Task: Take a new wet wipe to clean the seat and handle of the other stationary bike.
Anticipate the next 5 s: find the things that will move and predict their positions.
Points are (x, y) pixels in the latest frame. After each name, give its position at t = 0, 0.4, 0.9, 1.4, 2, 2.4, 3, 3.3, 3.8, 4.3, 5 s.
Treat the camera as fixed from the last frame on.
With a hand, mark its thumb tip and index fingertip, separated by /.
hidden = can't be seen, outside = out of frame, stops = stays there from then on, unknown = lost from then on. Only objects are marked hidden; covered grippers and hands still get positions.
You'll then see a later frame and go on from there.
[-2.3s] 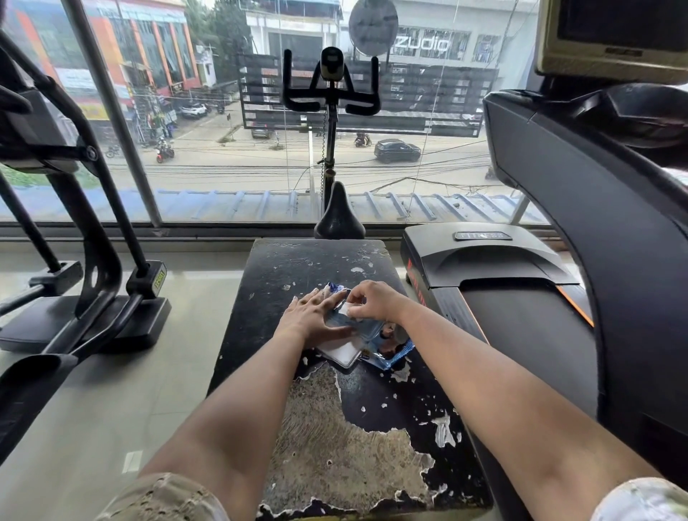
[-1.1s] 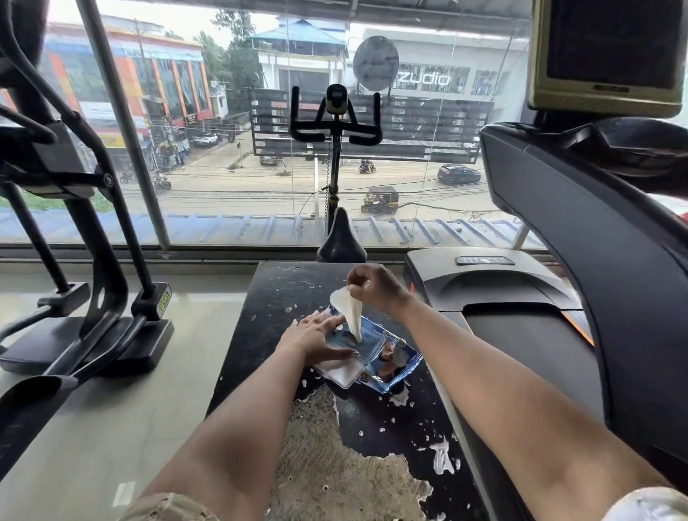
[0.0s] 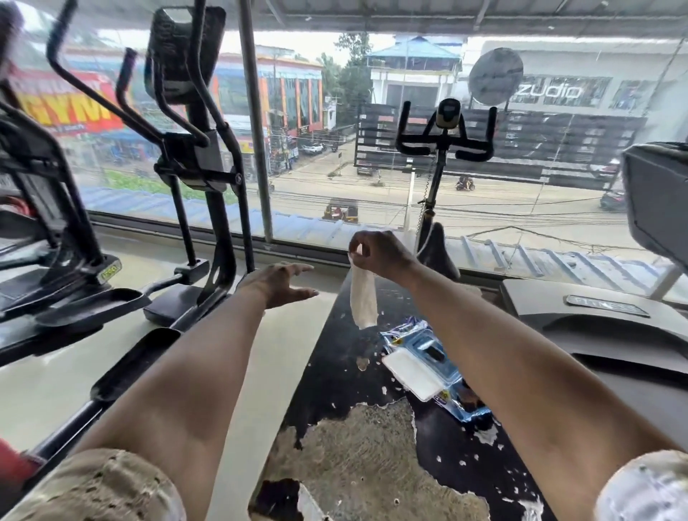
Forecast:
white wet wipe: (363, 295) (296, 275) (229, 257) (243, 238) (309, 200) (342, 200) (386, 183) (399, 183) (435, 188) (452, 192) (467, 196)
left hand: (317, 292)/(309, 266) (247, 277)/(246, 263) (188, 254)/(194, 243) (212, 233)/(219, 225) (289, 196)/(294, 188) (325, 190)/(331, 185) (382, 185)/(391, 184) (411, 181)/(416, 190) (445, 180)/(443, 183) (467, 181)/(461, 183) (482, 180)/(478, 185)
right hand: (355, 257)/(352, 256) (292, 251)/(291, 251) (231, 236)/(233, 236) (248, 218)/(247, 218) (313, 183)/(315, 185) (347, 181)/(347, 182) (394, 174)/(396, 176) (408, 170)/(412, 172) (447, 177)/(443, 174) (460, 178)/(462, 178) (473, 196)/(476, 193)

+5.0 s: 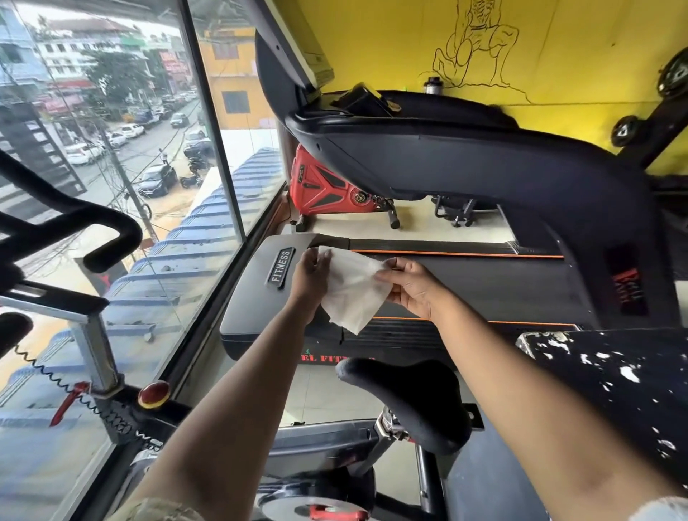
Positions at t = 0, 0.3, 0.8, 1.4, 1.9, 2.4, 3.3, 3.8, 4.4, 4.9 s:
white wet wipe: (351, 287) (356, 290) (344, 290) (347, 288) (341, 271) (341, 264) (337, 264) (351, 272) (349, 250) (346, 248)
left hand: (327, 250)/(328, 261) (329, 255)/(328, 265) (330, 241)/(328, 250) (315, 261)/(337, 285) (318, 260)/(315, 246) (319, 247)/(314, 233) (318, 224)/(316, 238) (332, 275)/(327, 251) (323, 252)/(334, 237) (315, 243)/(325, 238)
right hand: (375, 277)/(382, 269) (378, 274)/(392, 269) (375, 283)/(367, 280) (348, 253)/(348, 251) (365, 261)/(359, 245) (371, 244)/(377, 235) (361, 252)/(360, 246) (369, 263)/(372, 238) (393, 250)/(370, 239) (378, 231)/(369, 238)

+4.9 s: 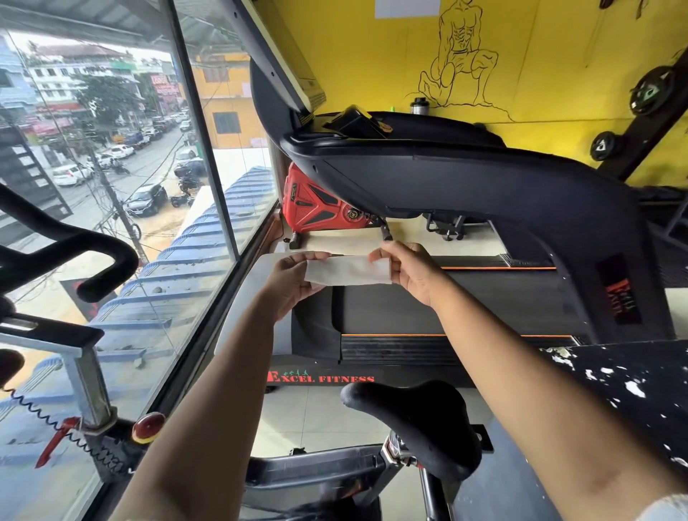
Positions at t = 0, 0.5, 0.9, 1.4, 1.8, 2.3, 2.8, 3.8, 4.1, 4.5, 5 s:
white wet wipe: (348, 271) (355, 284) (355, 264) (358, 269) (367, 287) (405, 328) (404, 376) (419, 378) (445, 379) (456, 387) (469, 414)
left hand: (316, 266)/(326, 261) (351, 275)/(352, 268) (349, 262)/(349, 264) (350, 267)/(345, 246) (362, 277)/(356, 269) (382, 333)/(388, 320) (397, 393)/(408, 386) (411, 401)/(423, 388) stops
right hand: (380, 252)/(371, 260) (365, 262)/(355, 246) (368, 250)/(377, 248) (364, 269)/(367, 239) (360, 282)/(365, 269) (411, 324)/(400, 320) (406, 380)/(394, 381) (424, 378)/(416, 381) (448, 385)/(446, 381) (461, 397)/(455, 389) (470, 414)/(467, 412)

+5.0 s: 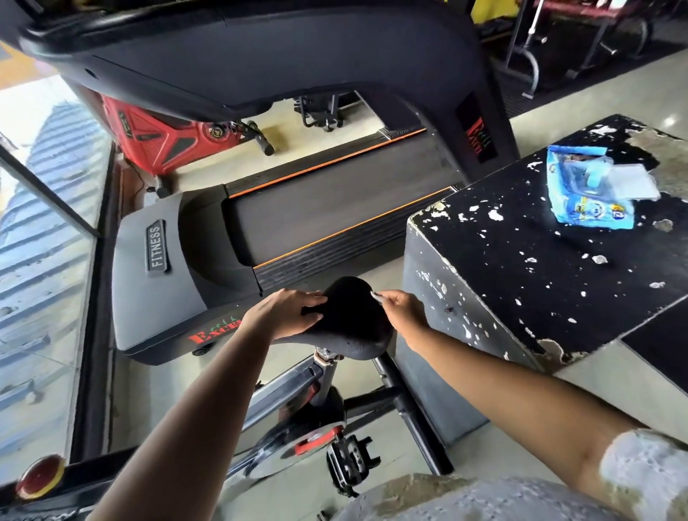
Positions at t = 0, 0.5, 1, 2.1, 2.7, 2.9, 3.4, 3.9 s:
white wet wipe: (376, 295) (393, 310) (379, 351) (341, 345) (334, 350) (283, 342) (288, 343) (305, 340)
right hand: (376, 296)/(374, 295) (398, 321)/(390, 310) (366, 350)/(381, 336) (324, 361)/(341, 342) (302, 332)/(339, 336) (252, 352)/(298, 329) (269, 367)/(287, 331) (298, 366)/(297, 331)

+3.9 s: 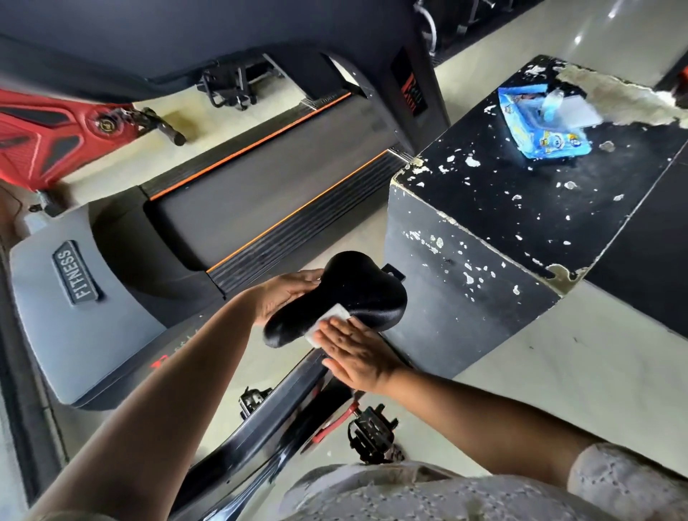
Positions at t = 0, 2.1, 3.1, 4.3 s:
white wet wipe: (328, 324) (266, 333) (326, 311) (371, 310)
left hand: (319, 287)/(329, 276) (337, 261)/(351, 249) (336, 260)/(341, 247) (324, 329)/(312, 287)
right hand: (327, 353)/(320, 318) (256, 310)/(283, 326) (295, 350)/(321, 305) (363, 331)/(363, 300)

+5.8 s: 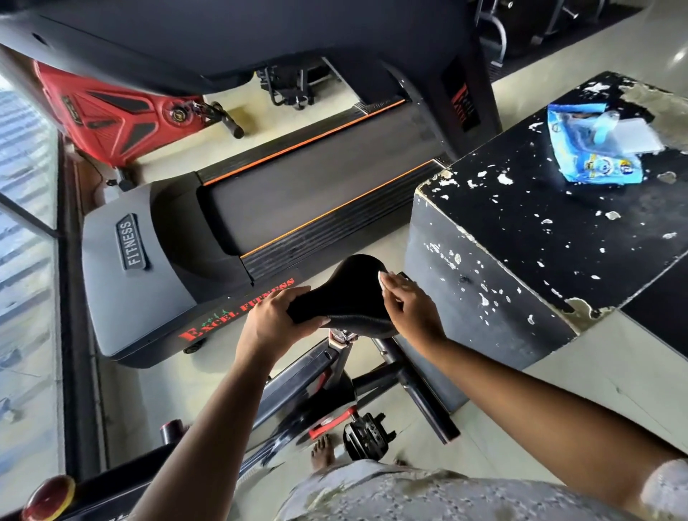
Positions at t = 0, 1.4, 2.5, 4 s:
white wet wipe: (384, 280) (347, 258) (348, 267) (365, 278)
left hand: (322, 319)/(308, 286) (318, 315)/(310, 284) (314, 323)/(302, 289) (312, 331)/(293, 294)
right hand: (389, 293)/(383, 279) (352, 264)/(341, 254) (357, 271)/(343, 258) (365, 296)/(359, 273)

